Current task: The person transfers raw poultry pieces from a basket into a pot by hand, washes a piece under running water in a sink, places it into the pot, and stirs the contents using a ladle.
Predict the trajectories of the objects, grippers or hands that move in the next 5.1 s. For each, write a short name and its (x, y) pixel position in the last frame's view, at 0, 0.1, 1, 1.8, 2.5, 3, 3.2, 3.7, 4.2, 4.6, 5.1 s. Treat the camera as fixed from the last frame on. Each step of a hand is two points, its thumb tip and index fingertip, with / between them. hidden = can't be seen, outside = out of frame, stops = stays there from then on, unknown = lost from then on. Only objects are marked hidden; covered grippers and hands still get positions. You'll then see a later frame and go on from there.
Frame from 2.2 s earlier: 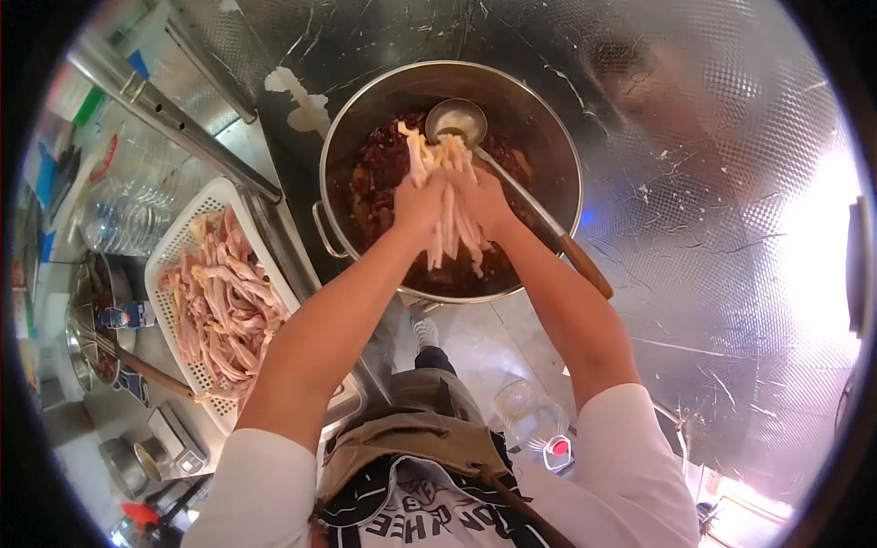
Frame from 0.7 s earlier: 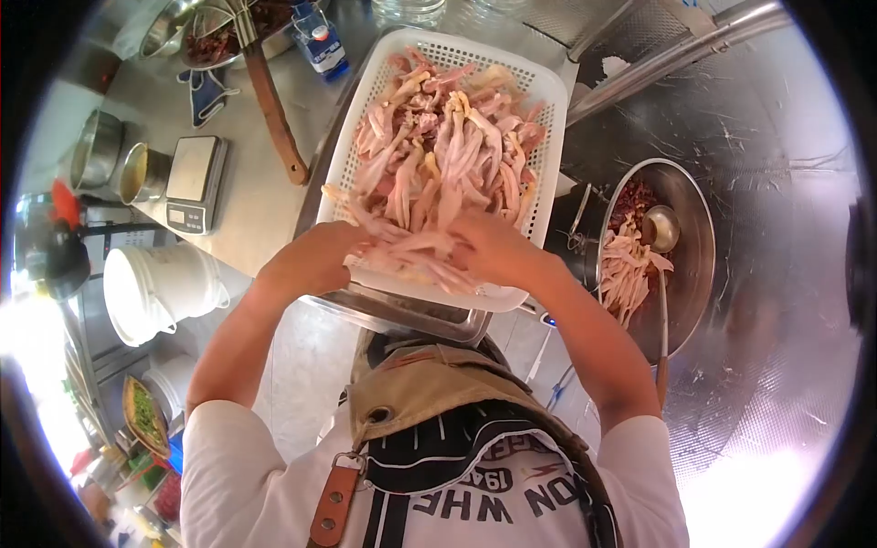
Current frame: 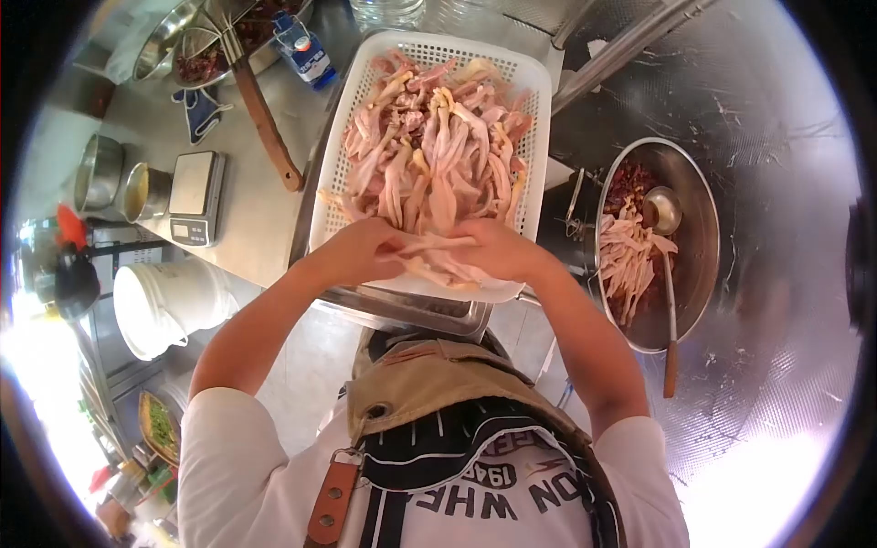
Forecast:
small handful of raw poultry feet: (441, 258) (458, 250) (444, 186) (653, 265) (654, 258) (654, 258) (654, 258) hidden hidden hidden hidden
bunch of pale raw poultry feet: (377, 236) (376, 232) (385, 205) (392, 178) (350, 246) (369, 238) (352, 214) (664, 224) (655, 264) (636, 259) (636, 259)
bunch of pale raw poultry feet: hidden hidden hidden hidden hidden hidden hidden hidden hidden (466, 139) (438, 129)
left hand: (397, 273)/(401, 251) (396, 270)/(399, 248) (375, 214)/(363, 201) (399, 189)/(375, 181) (357, 214)/(358, 214) (368, 205)/(377, 212) (357, 212)/(365, 209) (662, 246)/(659, 231) (661, 284)/(653, 282) (470, 144)/(442, 121) (441, 139)/(425, 106)
right hand: (451, 256)/(450, 239) (481, 243)/(475, 228) (448, 208)/(455, 189) (656, 266)/(663, 258) (482, 280)/(479, 272) (368, 197)/(366, 220) (360, 194)/(349, 219) (669, 249)/(665, 236) (669, 255)/(664, 254) (494, 199)/(501, 183) (485, 196)/(497, 182)

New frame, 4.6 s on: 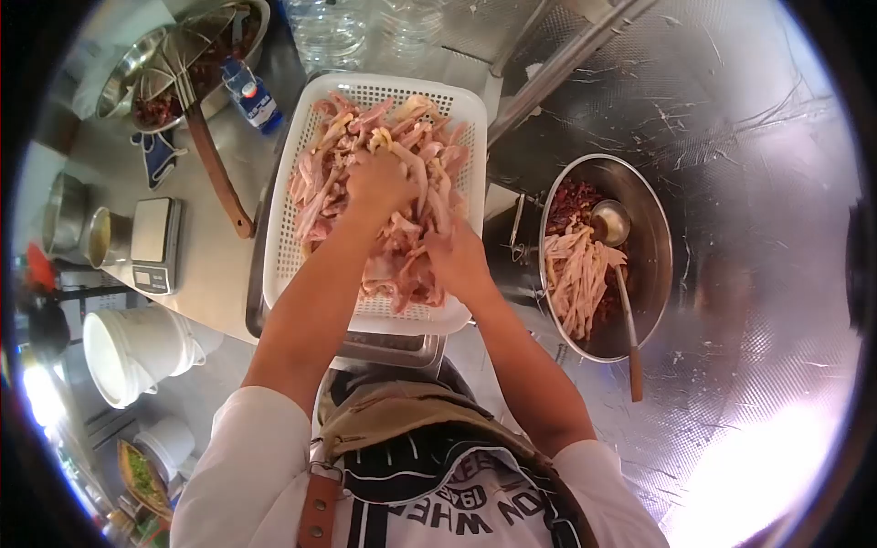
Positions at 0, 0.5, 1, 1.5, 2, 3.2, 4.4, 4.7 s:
bunch of pale raw poultry feet: (404, 178) (377, 170) (331, 172) (567, 265) (586, 255) stops
bunch of pale raw poultry feet: hidden hidden hidden hidden (355, 146) (368, 147) (336, 160) (536, 201)
left hand: (408, 183)/(381, 162) (380, 180)/(364, 149) (335, 190)/(325, 168) (542, 307)/(556, 267) (374, 234)/(359, 225) (329, 161)/(319, 149) (333, 179)/(329, 164) (545, 246)/(547, 209)
right hand: (433, 235)/(440, 218) (426, 232)/(438, 217) (441, 219)/(461, 198) (585, 253)/(573, 239) (540, 228)/(551, 213) (407, 153)/(418, 143) (346, 162)/(331, 173) (539, 226)/(515, 218)

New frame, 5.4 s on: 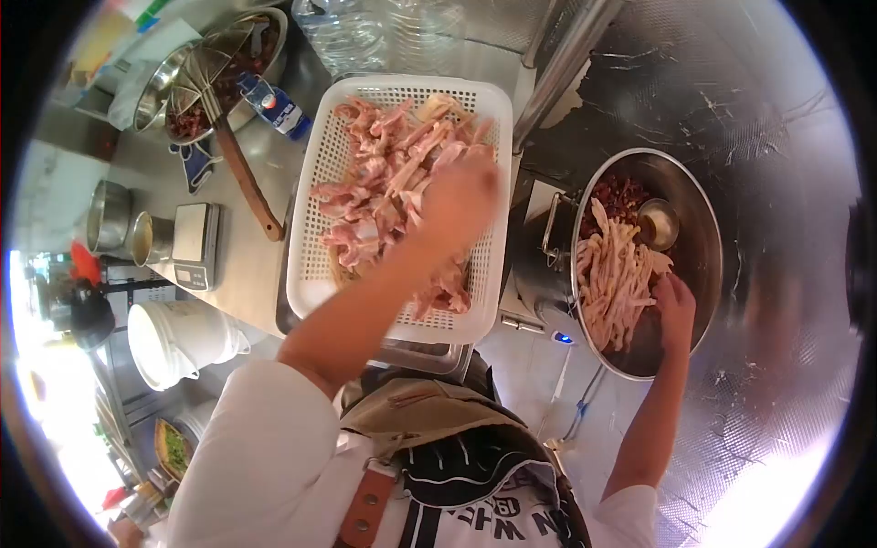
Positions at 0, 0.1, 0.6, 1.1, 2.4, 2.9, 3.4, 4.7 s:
steel ladle with wooden handle: (663, 267) (663, 267) (663, 267) (663, 267) (769, 354) (749, 367) (712, 350) (707, 373)
left hand: (496, 183)/(493, 173) (429, 161)/(416, 156) (489, 274)/(480, 271) (443, 279)/(426, 245) (433, 297)/(410, 231) stops
right hand: (666, 280)/(662, 278) (656, 292)/(652, 289) (524, 296)/(520, 283) (635, 273)/(638, 269) (768, 316)/(769, 325) (799, 361)/(797, 368) (710, 329)/(715, 336) (723, 376)/(727, 382)

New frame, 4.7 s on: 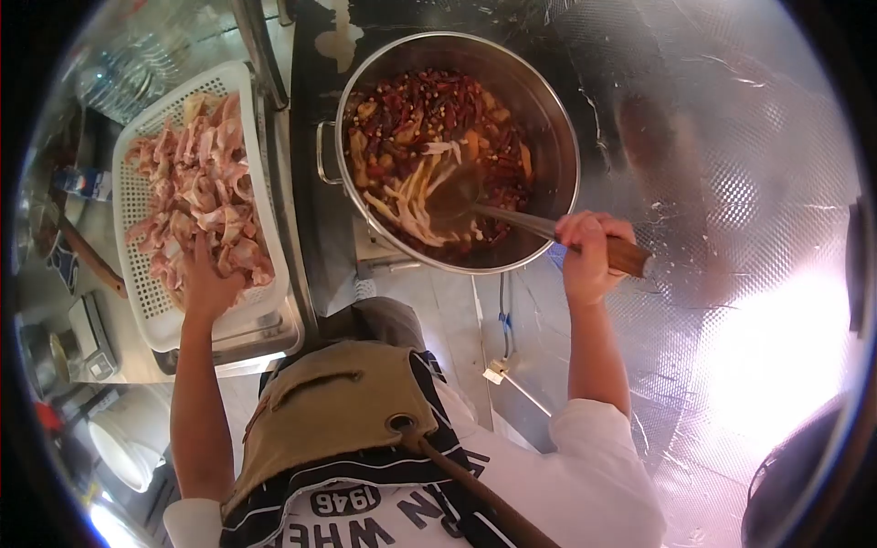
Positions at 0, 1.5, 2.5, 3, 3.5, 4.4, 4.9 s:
steel ladle with wooden handle: (537, 226) (513, 325) (513, 306) (542, 182) (541, 212) (551, 301) (595, 308)
right hand: (588, 223)/(599, 229) (501, 433)/(502, 419) (493, 379)/(505, 380) (602, 162)/(605, 172) (543, 237)/(565, 240) (540, 391)/(540, 384) (599, 379)/(618, 375)

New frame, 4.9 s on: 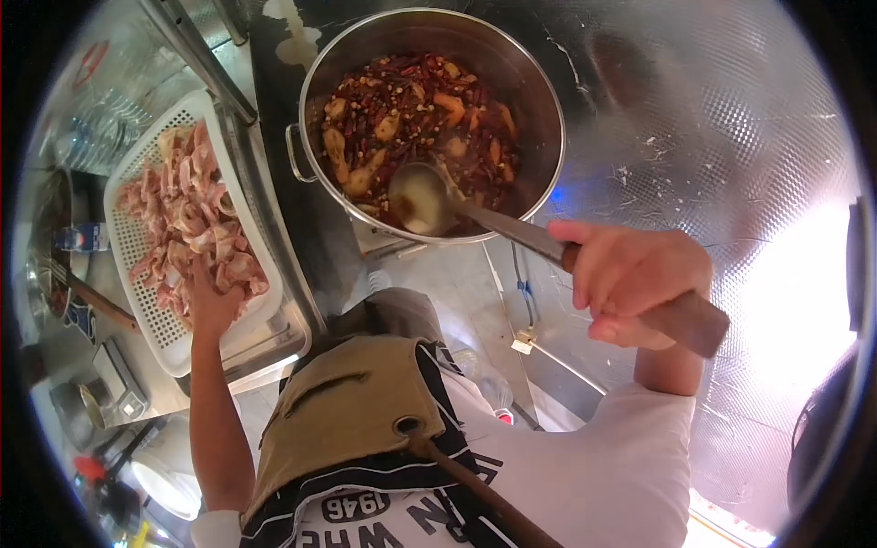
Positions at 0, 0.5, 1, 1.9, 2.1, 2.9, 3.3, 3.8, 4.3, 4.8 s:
steel ladle with wooden handle: (537, 240) (510, 264) (516, 143) (489, 155) stops
handful of pink raw poultry pieces: hidden hidden (220, 294) (199, 315) (200, 314) (440, 140) (427, 146) stops
small handful of pink raw poultry: hidden hidden hidden hidden hidden hidden (203, 224) (205, 213) (444, 117) (437, 128)
left hand: (236, 289)/(196, 251) (236, 291)/(198, 253) (237, 286)/(191, 263) (167, 337)/(162, 297) (158, 341)/(153, 301) (426, 140)/(408, 126) (175, 278)/(153, 252) (159, 282)/(149, 268) (175, 275)/(157, 251) (154, 307)/(141, 288)
right hand: (591, 335)/(615, 327) (563, 393)/(557, 388) (597, 193)/(592, 188) (235, 293)/(223, 267) (222, 300)/(208, 263) (448, 122)/(447, 126) (182, 258)/(171, 216) (173, 237)/(170, 209) (392, 107)/(410, 103) (191, 273)/(177, 217)

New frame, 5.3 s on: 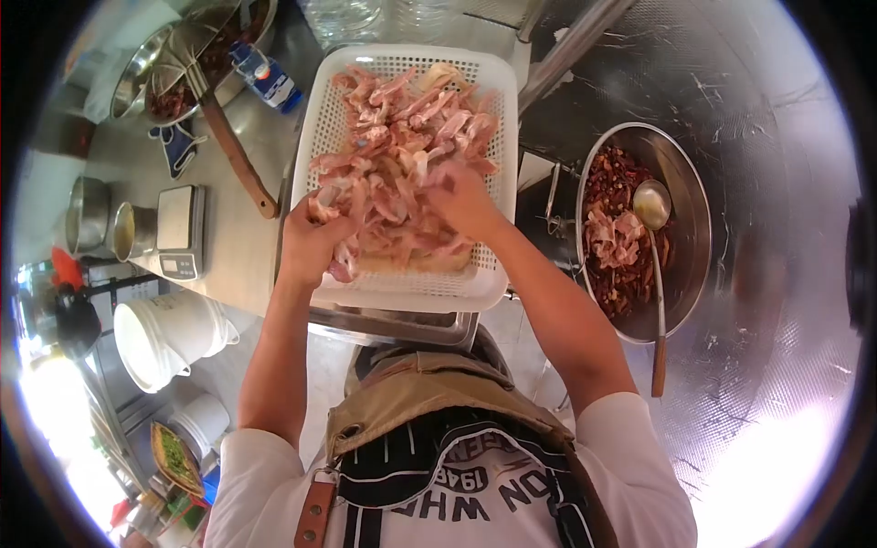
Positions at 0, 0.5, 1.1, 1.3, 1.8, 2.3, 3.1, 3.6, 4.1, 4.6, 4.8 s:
handful of pink raw poultry pieces: (343, 219) (510, 177) (612, 222) (612, 222) (612, 222) (612, 222) hidden hidden hidden hidden hidden
handful of pink raw poultry pieces: hidden hidden (378, 187) (378, 187) (362, 191) (386, 203) (635, 213) stops
handful of pink raw poultry pieces: hidden hidden hidden hidden (459, 137) (459, 137) (459, 137) (431, 113) (419, 125) (436, 146) (543, 150)
clump of pink raw poultry pieces: hidden hidden hidden hidden (385, 107) (385, 107) (385, 107) (365, 118) (378, 123) (354, 160) (345, 171)
left hand: (352, 222)/(346, 213) (593, 193)/(587, 166) (646, 238)/(647, 213) (456, 202)/(451, 183) (382, 222)/(387, 202) (375, 151)/(386, 147) (360, 169)/(354, 132) (378, 139)/(356, 119) (386, 140)/(354, 106) (358, 160)/(361, 151) (343, 167)/(347, 156)
right hand: (431, 190)/(436, 187) (628, 225)/(630, 219) (676, 217)/(678, 211) (587, 224)/(589, 211) (433, 202)/(435, 189) (409, 166)/(375, 173) (590, 157)/(595, 143) (433, 127)/(446, 93) (405, 113)/(426, 109) (430, 110)/(436, 122) (560, 94)/(549, 106)

